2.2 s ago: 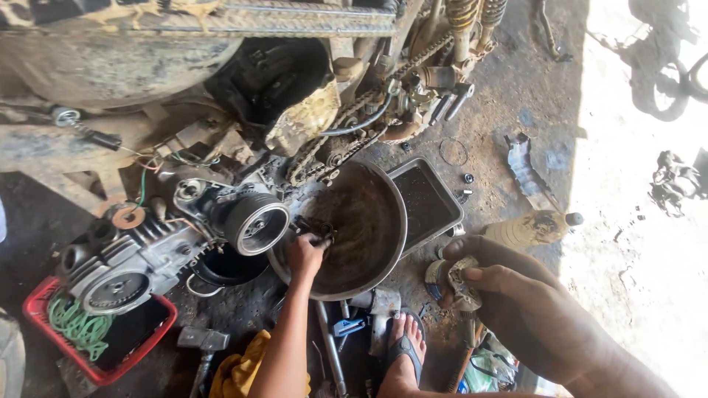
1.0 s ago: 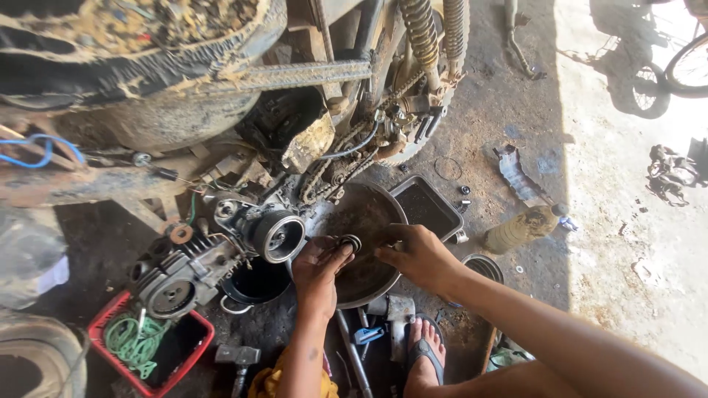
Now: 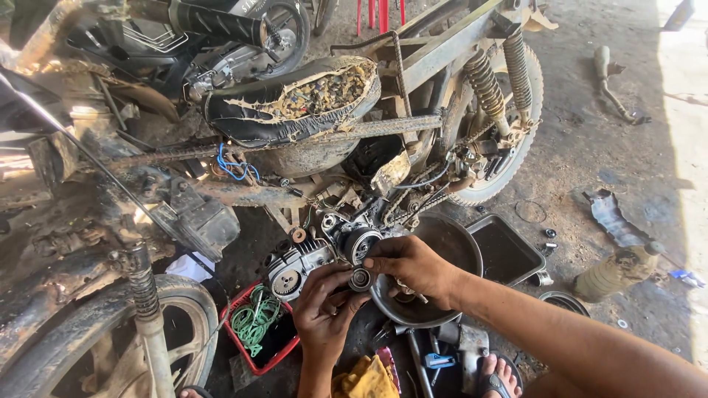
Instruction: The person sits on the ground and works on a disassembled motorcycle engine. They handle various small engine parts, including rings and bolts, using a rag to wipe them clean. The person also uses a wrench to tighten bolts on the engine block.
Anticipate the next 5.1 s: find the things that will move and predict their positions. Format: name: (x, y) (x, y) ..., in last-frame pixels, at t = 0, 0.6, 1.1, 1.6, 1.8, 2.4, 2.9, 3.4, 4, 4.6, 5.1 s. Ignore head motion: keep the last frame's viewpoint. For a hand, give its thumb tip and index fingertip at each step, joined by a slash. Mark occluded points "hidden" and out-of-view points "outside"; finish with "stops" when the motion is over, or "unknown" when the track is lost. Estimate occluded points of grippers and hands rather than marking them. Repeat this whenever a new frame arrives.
small round metal bearing: (361, 279) (360, 281) (360, 286) (367, 287) (367, 287) (358, 279) (363, 277) (366, 278) (307, 261) (245, 272) (245, 273)
pale metal engine part: (405, 290) (404, 295) (402, 298) (403, 299) (403, 298) (396, 275) (397, 275) (398, 275) (403, 308) (410, 303) (412, 304)
left hand: (365, 292)/(352, 270) (362, 294)/(347, 282) (363, 300)/(337, 280) (373, 300)/(353, 280) (374, 300)/(356, 281) (352, 294)/(345, 268) (354, 289)/(351, 275) (356, 287)/(353, 275) (305, 269)/(302, 259) (257, 265)/(249, 261) (257, 270)/(252, 260)
right hand: (365, 263)/(364, 268) (366, 269)/(361, 273) (367, 274)/(359, 274) (368, 272)/(362, 275) (367, 272)/(361, 276) (374, 278)/(368, 273) (378, 277)/(373, 269) (379, 277)/(374, 270) (381, 271)/(376, 273) (397, 263)/(390, 270) (399, 266)/(392, 272)

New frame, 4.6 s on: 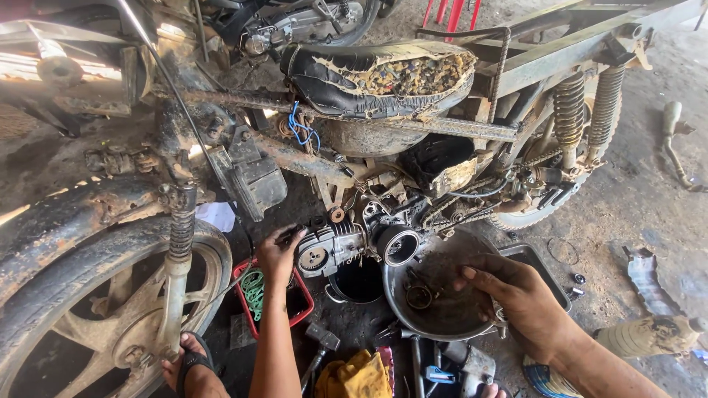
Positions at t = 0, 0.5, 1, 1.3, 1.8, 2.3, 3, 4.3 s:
pale metal engine part: (499, 316) (503, 318) (493, 315) (478, 319) (448, 290) (450, 296) stops
yellow rag: (354, 377) (354, 377) (354, 377) (354, 377) (354, 377) (350, 329) (250, 299) outside
left hand: (301, 233)/(293, 227) (299, 237)/(296, 227) (301, 233)/(298, 224) (304, 233)/(299, 221) (284, 261)/(286, 262) (332, 309)/(334, 304) (276, 315)/(235, 273) outside
right hand: (471, 270)/(457, 274) (474, 273)/(460, 276) (464, 271)/(450, 275) (449, 288)/(444, 289) (427, 315)/(422, 307) (350, 313)/(347, 313) (268, 308)/(269, 273) (231, 351)/(189, 316)

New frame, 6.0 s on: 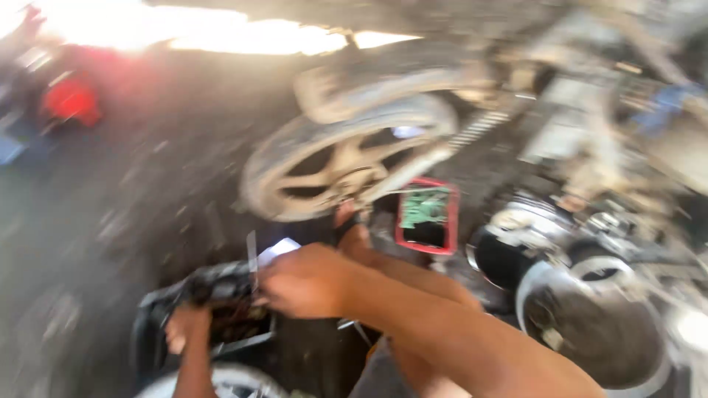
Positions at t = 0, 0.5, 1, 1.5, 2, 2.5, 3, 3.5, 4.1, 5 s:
combination wrench: (253, 260) (331, 273) (386, 283) (427, 290) (426, 299) (419, 288) (411, 292) (437, 280) stops
L-shaped socket wrench: (190, 294) (274, 279) (361, 264) (450, 248) hidden hidden hidden hidden hidden hidden
right hand: (269, 307)/(279, 290) (338, 217)/(338, 201) (477, 272)/(442, 276) (444, 296)/(436, 300) (464, 290)/(457, 291) (470, 272)/(459, 278) (475, 257)/(466, 257) (469, 276)/(465, 277) (475, 282)/(474, 275) (469, 280)/(465, 277)

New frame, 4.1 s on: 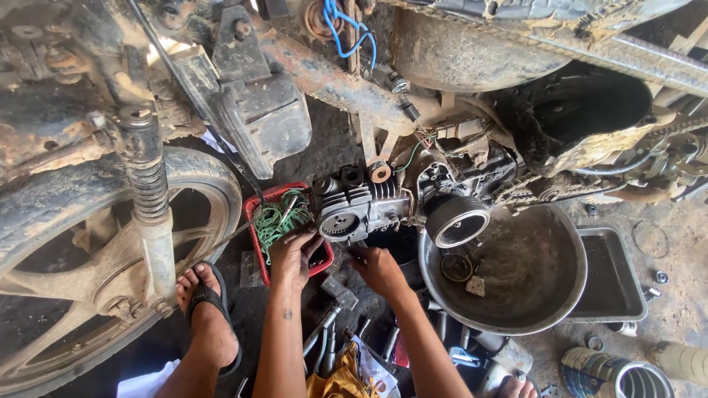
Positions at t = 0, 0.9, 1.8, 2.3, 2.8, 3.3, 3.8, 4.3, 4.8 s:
left hand: (309, 233)/(308, 228) (310, 235)/(308, 230) (311, 237)/(308, 228) (318, 237)/(311, 230) (335, 251)/(346, 246) (334, 251)/(349, 241) (335, 250)/(344, 241) (335, 252)/(352, 249) (334, 246)/(333, 238)
right hand: (357, 259)/(354, 250) (349, 262)/(347, 258) (332, 274)/(340, 269) (344, 269)/(353, 266) (346, 267)/(352, 266) (345, 267)/(351, 264) (347, 263)/(351, 260) (345, 266)/(350, 263) (351, 270)/(355, 263)

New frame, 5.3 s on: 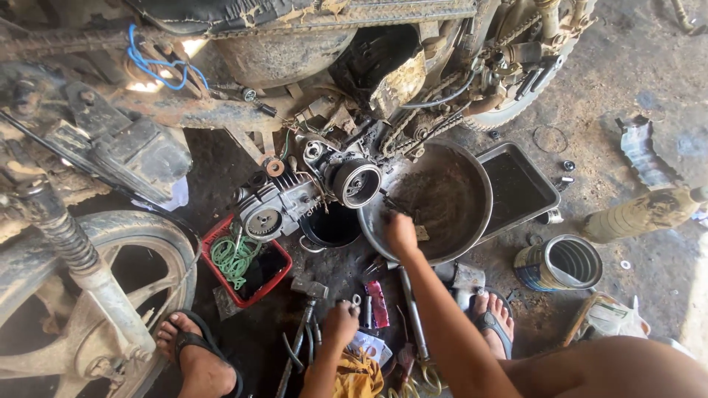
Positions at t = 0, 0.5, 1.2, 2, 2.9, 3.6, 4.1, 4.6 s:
combination wrench: (354, 307) (357, 343) stops
left hand: (356, 306)/(355, 313) (358, 340)/(350, 335) (333, 263)/(329, 262) (306, 219)/(311, 214) (309, 227)/(302, 219) stops
right hand: (382, 222)/(384, 216) (355, 254)/(357, 251) (399, 211)/(400, 208) (352, 201)/(351, 197) (361, 190)/(345, 179) (344, 187)/(335, 181) stops

